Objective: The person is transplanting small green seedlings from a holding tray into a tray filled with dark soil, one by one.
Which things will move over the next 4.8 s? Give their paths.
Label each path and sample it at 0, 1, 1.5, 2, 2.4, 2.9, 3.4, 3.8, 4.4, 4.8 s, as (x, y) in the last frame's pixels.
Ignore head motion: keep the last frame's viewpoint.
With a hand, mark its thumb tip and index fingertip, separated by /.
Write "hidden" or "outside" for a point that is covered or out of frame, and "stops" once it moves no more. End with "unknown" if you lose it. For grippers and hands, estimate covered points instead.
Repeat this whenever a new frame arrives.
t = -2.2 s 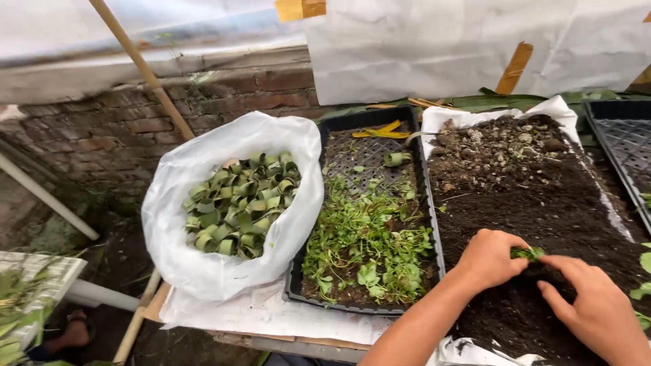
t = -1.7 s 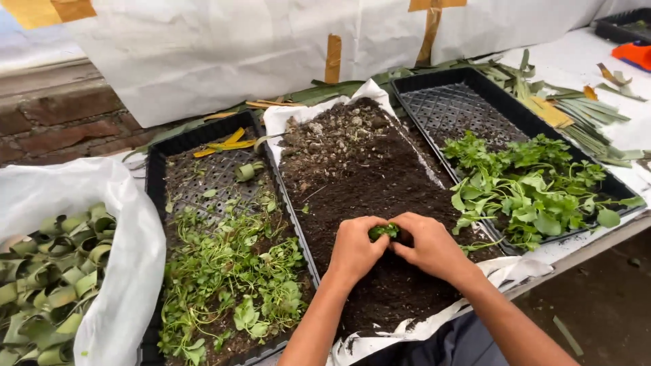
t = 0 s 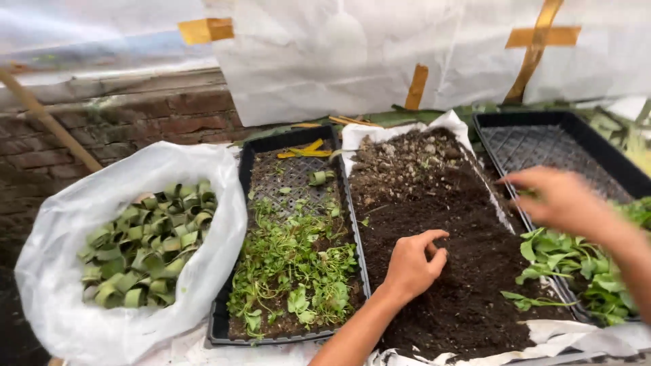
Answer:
rolled green leaf ring: hidden hidden hidden hidden hidden (147, 193) (386, 259) (443, 264) (402, 267) (402, 267)
left hand: (444, 253)/(448, 229) (155, 226)/(163, 225) (146, 218)/(153, 208) (140, 214)/(147, 219) (151, 222)/(145, 220) (140, 192)/(147, 195) (377, 253)/(378, 259) (434, 263)/(443, 255) (259, 222)/(262, 211) (233, 236)/(237, 227)
right hand: (523, 206)/(510, 183) (441, 229)/(438, 216) unknown

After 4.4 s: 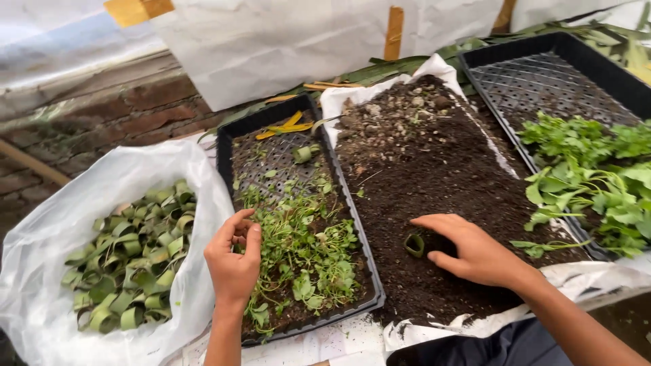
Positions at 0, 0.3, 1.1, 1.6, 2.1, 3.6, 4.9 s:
small green seedling bunch: hidden hidden hidden (404, 315) (453, 281) (438, 281) (418, 226)
left hand: (254, 226)/(255, 213) (229, 247)/(231, 235) (262, 260)/(264, 254) (421, 285)/(425, 280) (244, 215)/(255, 209) (448, 266)/(455, 262) (412, 230)/(418, 222)
right hand: (431, 255)/(414, 224) (479, 249)/(470, 247) (465, 264)/(460, 255) (427, 285)/(415, 275) (476, 267)/(469, 260) (446, 259)/(440, 239) (447, 229)/(440, 212)

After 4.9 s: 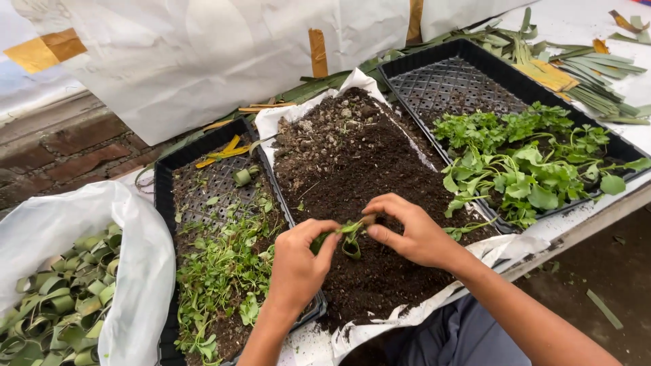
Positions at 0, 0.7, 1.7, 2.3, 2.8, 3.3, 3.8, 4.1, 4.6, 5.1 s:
rolled green leaf ring: (351, 248) (351, 248) hidden hidden hidden hidden hidden (338, 247) stops
small green seedling bunch: (344, 231) (352, 244) hidden (338, 243) (346, 248) (341, 249) (345, 247) (338, 244) (346, 250) (338, 241)
left hand: (338, 235)/(343, 227) (339, 243)/(337, 246) (326, 240)/(331, 246) (338, 243)/(344, 238) (337, 243)/(344, 237) (338, 241)/(344, 237) (342, 244)/(346, 240) (351, 253)/(349, 230) (344, 249)/(348, 240) (340, 247)/(344, 230)
right hand: (368, 229)/(364, 214) (376, 239)/(371, 240) (364, 189)/(331, 200) (369, 260)/(348, 252) (365, 247)/(362, 241) (368, 250)/(349, 246) (371, 262)/(351, 249) (392, 241)/(389, 235) (378, 273)/(372, 271) (368, 244)/(354, 241)

